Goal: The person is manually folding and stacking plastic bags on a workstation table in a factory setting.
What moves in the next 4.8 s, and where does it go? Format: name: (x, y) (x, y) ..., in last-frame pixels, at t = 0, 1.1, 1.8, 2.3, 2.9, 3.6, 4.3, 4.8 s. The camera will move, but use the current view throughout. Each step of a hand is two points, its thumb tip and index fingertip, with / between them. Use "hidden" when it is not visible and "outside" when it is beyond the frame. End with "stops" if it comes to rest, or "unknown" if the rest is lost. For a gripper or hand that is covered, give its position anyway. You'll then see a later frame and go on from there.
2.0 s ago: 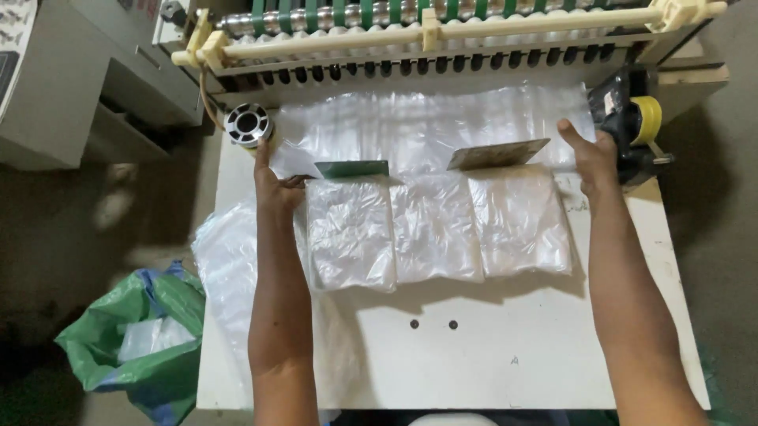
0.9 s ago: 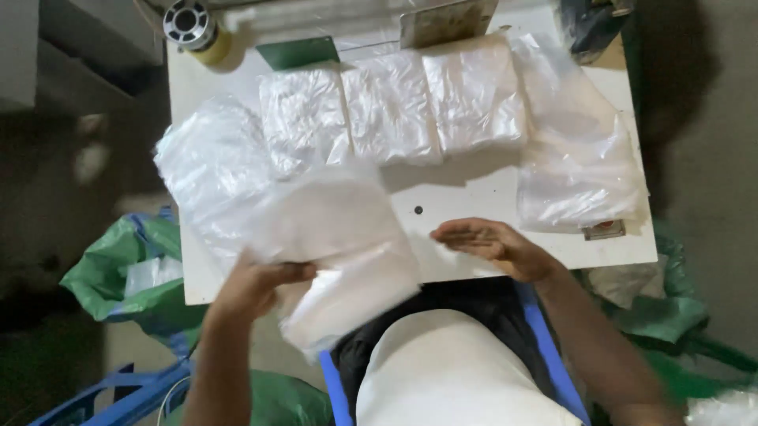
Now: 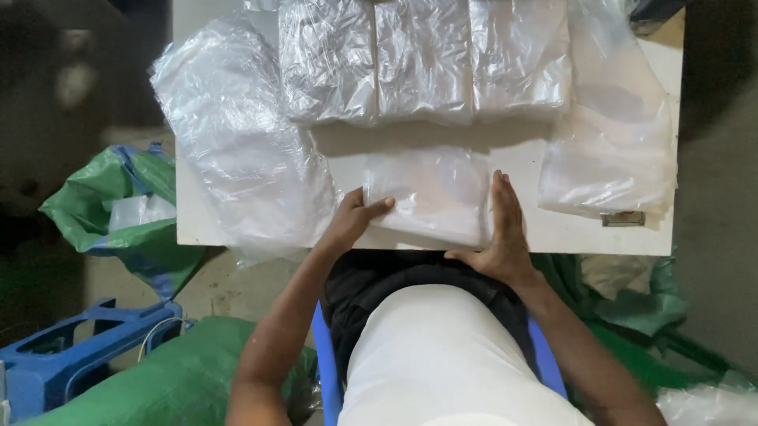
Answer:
stack of clear plastic bags: (426, 195) (441, 225) (556, 216) (513, 225) (459, 212) (469, 212) (477, 216) (424, 209)
single clear plastic wrapper bag: hidden (254, 176) (426, 203) (411, 205) (446, 183) (428, 196) (415, 183) (411, 186)
left hand: (395, 207)/(390, 207) (288, 206)/(273, 209) (376, 180)/(419, 190) (390, 193)/(384, 195) (397, 212)/(408, 178) (433, 226)/(429, 224) (381, 211)/(395, 204) (376, 212)/(388, 183)
right hand: (450, 244)/(495, 186) (435, 228)/(428, 202) (562, 223)/(568, 208) (509, 227)/(516, 205) (472, 227)/(444, 200) (458, 221)/(453, 206) (490, 245)/(475, 213) (441, 237)/(423, 211)

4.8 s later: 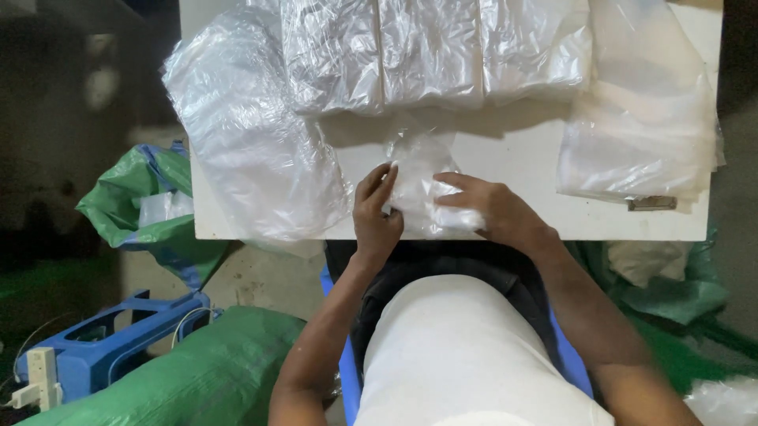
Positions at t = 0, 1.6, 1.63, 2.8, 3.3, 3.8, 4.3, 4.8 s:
stack of clear plastic bags: (640, 106) (640, 106) (640, 106) (633, 113) (541, 298) (471, 316) (443, 291) (428, 194)
single clear plastic wrapper bag: (423, 172) (433, 185) (436, 185) (453, 185) stops
left hand: (388, 200)/(399, 170) (439, 198)/(431, 158) (445, 200)/(432, 156) (400, 199)/(404, 188) (526, 281)/(512, 275) (414, 295)/(418, 294) (401, 233)/(443, 251) (396, 204)/(373, 175)
right hand: (453, 224)/(435, 197) (480, 169)/(466, 151) (490, 165)/(474, 152) (650, 67)/(667, 68) (558, 297)/(541, 267) (464, 306)/(416, 300) (455, 299)/(441, 254) (441, 213)/(467, 180)

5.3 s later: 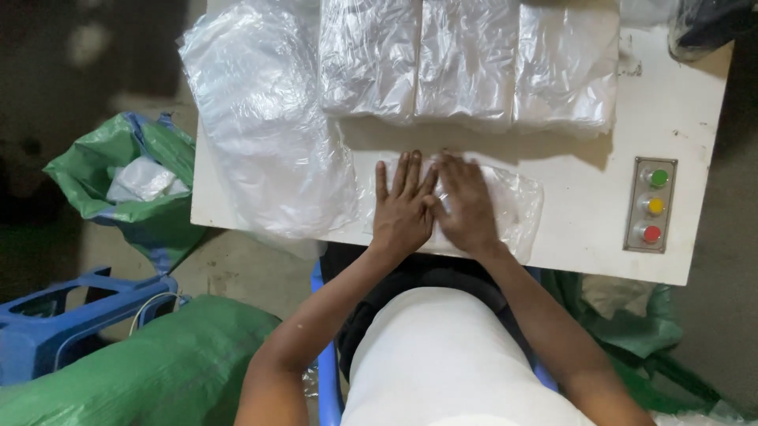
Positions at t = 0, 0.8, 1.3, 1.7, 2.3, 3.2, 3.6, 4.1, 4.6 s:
stack of clear plastic bags: (444, 207) (446, 239) (466, 229) (628, 225) (557, 237) (486, 210) (466, 190) (481, 202) (494, 204)
single clear plastic wrapper bag: hidden hidden (279, 139) (476, 221) (444, 206) (455, 185) (454, 182) (484, 203) (502, 207)
left hand: (441, 200)/(435, 165) (421, 241)/(411, 210) (309, 176)/(310, 186) (436, 174)/(467, 181) (416, 200)/(411, 204) (453, 236)/(451, 237) (518, 263)/(522, 259) (512, 275)/(516, 226) (471, 206)/(474, 170)
right hand: (421, 202)/(441, 159) (478, 248)/(455, 234) (499, 225)/(506, 207) (626, 241)/(644, 229) (550, 247)/(556, 225) (490, 212)/(491, 194) (494, 228)/(495, 222) (527, 210)/(526, 201) (435, 207)/(456, 160)

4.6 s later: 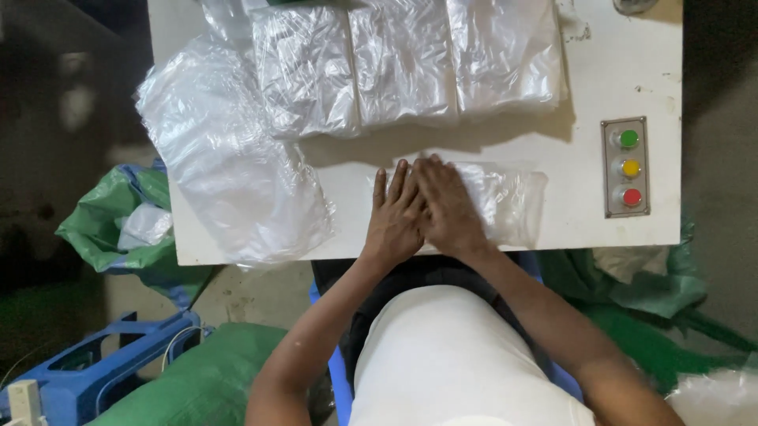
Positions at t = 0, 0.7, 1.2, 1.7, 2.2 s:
stack of clear plastic bags: (456, 204) (454, 241) (456, 253) (432, 236) (388, 209)
single clear plastic wrapper bag: (468, 204) (454, 232) (456, 250) (432, 236) (388, 209)
left hand: (438, 208)/(434, 172) (450, 204)/(442, 180) (450, 217)/(434, 210) (425, 227)/(416, 219) (380, 233)/(374, 227)
right hand: (402, 215)/(413, 165) (467, 196)/(467, 182) (461, 210)/(477, 210) (664, 11)/(658, 15) outside

